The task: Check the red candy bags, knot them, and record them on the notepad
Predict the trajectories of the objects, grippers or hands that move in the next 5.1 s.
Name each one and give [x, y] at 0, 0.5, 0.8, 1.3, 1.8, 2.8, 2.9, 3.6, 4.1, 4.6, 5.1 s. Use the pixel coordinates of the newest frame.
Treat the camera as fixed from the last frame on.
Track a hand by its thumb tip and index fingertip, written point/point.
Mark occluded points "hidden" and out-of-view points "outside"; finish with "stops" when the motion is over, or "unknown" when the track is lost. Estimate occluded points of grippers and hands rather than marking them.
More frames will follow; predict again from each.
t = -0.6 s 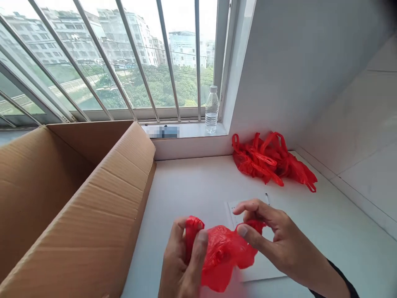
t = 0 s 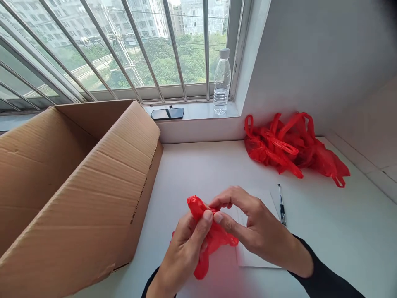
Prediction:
red plastic candy bag: [211, 236] [193, 245] [199, 250] [201, 248] [210, 232] [207, 226] [207, 226] [205, 233] [208, 225] [171, 149] [174, 150]
left hand: [214, 211]/[216, 228] [198, 233]/[193, 239] [194, 240]/[202, 235] [192, 250]/[203, 235] [201, 257]/[200, 227] [205, 237]/[209, 218] [206, 237]/[209, 218] [190, 239]/[195, 220] [193, 218]/[199, 219] [178, 162]/[169, 151] [184, 189]/[182, 180]
right hand: [218, 215]/[212, 211] [198, 233]/[192, 205] [202, 218]/[192, 215] [204, 226]/[206, 232] [235, 213]/[237, 214] [214, 229]/[211, 228] [214, 229]/[211, 228] [226, 211]/[224, 210] [235, 207]/[237, 201] [243, 205]/[241, 202] [256, 161]/[255, 152]

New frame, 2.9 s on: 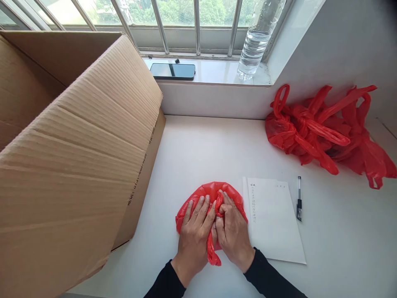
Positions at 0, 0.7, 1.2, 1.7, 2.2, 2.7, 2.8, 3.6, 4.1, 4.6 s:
red plastic candy bag: [212, 212] [213, 222] [216, 214] [173, 119] [177, 121] stops
red plastic candy bag: [280, 129] [280, 129] [280, 129] [280, 129] [280, 129] [258, 143] [233, 171] [217, 207] [220, 208] [221, 210]
left hand: [211, 223]/[217, 204] [194, 226]/[201, 206] [200, 206]/[206, 207] [183, 137]/[171, 122] [189, 170]/[186, 159] [186, 195]/[186, 185] [183, 195]/[183, 184] [201, 216]/[207, 207] [195, 217]/[200, 211] [193, 208]/[196, 205]
right hand: [221, 217]/[217, 215] [241, 203]/[236, 199] [254, 200]/[253, 191] [261, 197]/[255, 191] [282, 146]/[282, 134] [259, 166]/[254, 151] [246, 200]/[237, 186] [246, 217]/[241, 202] [247, 214]/[244, 213] [255, 213]/[254, 215]

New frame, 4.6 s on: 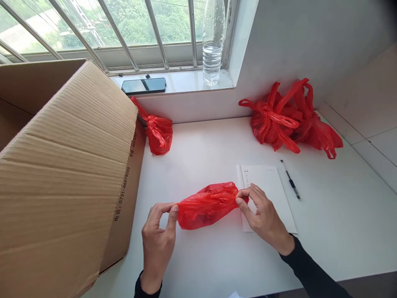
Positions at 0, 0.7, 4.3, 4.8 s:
red plastic candy bag: [207, 206] [211, 209] [206, 231] [209, 224]
left hand: [180, 210]/[183, 207] [190, 214]/[192, 211] [183, 241]/[190, 234] [174, 238]/[166, 230]

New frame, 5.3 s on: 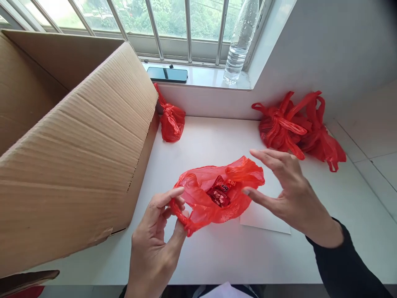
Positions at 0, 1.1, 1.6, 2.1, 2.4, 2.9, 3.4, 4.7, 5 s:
red plastic candy bag: [217, 193] [224, 206] [219, 214] [216, 211] [209, 210] [207, 207] [207, 210] [208, 198] [208, 199]
left hand: [186, 213]/[184, 194] [215, 196]/[224, 197] [216, 189]/[211, 223] [215, 205]/[212, 211] [199, 210]/[219, 191] [217, 211]/[225, 205] [207, 209]/[207, 213] [204, 202]/[208, 182] [203, 204]/[208, 184]
right hand: [246, 185]/[251, 153] [235, 202]/[244, 198] [225, 195]/[213, 180] [213, 219]/[202, 174] [218, 205]/[204, 191] [218, 197]/[220, 201] [220, 216]/[211, 193] [210, 200]/[208, 198] [207, 201]/[207, 200]

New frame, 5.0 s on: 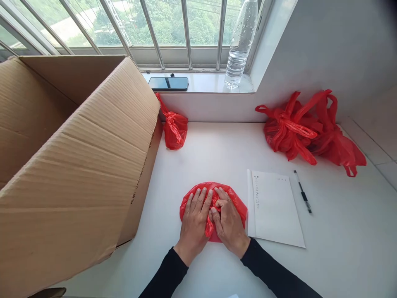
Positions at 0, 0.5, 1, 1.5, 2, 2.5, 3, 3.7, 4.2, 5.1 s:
red plastic candy bag: [213, 209] [215, 212] [204, 159] [189, 125] [193, 128] stops
red plastic candy bag: [283, 132] [283, 132] [283, 132] [283, 132] [283, 132] [283, 132] [232, 167] [219, 209] stops
left hand: [208, 214]/[213, 193] [188, 214]/[191, 192] [193, 154]/[191, 154] [199, 147]/[199, 136] [207, 150]/[208, 143] [214, 197]/[215, 190] unknown
right hand: [213, 211]/[212, 210] [242, 194]/[243, 197] [258, 203]/[259, 193] [243, 209]/[238, 204] [243, 206]/[235, 201] [269, 141]/[269, 133] [245, 179]/[237, 177] [234, 207]/[228, 199] [238, 204]/[234, 202] [235, 206]/[235, 208]

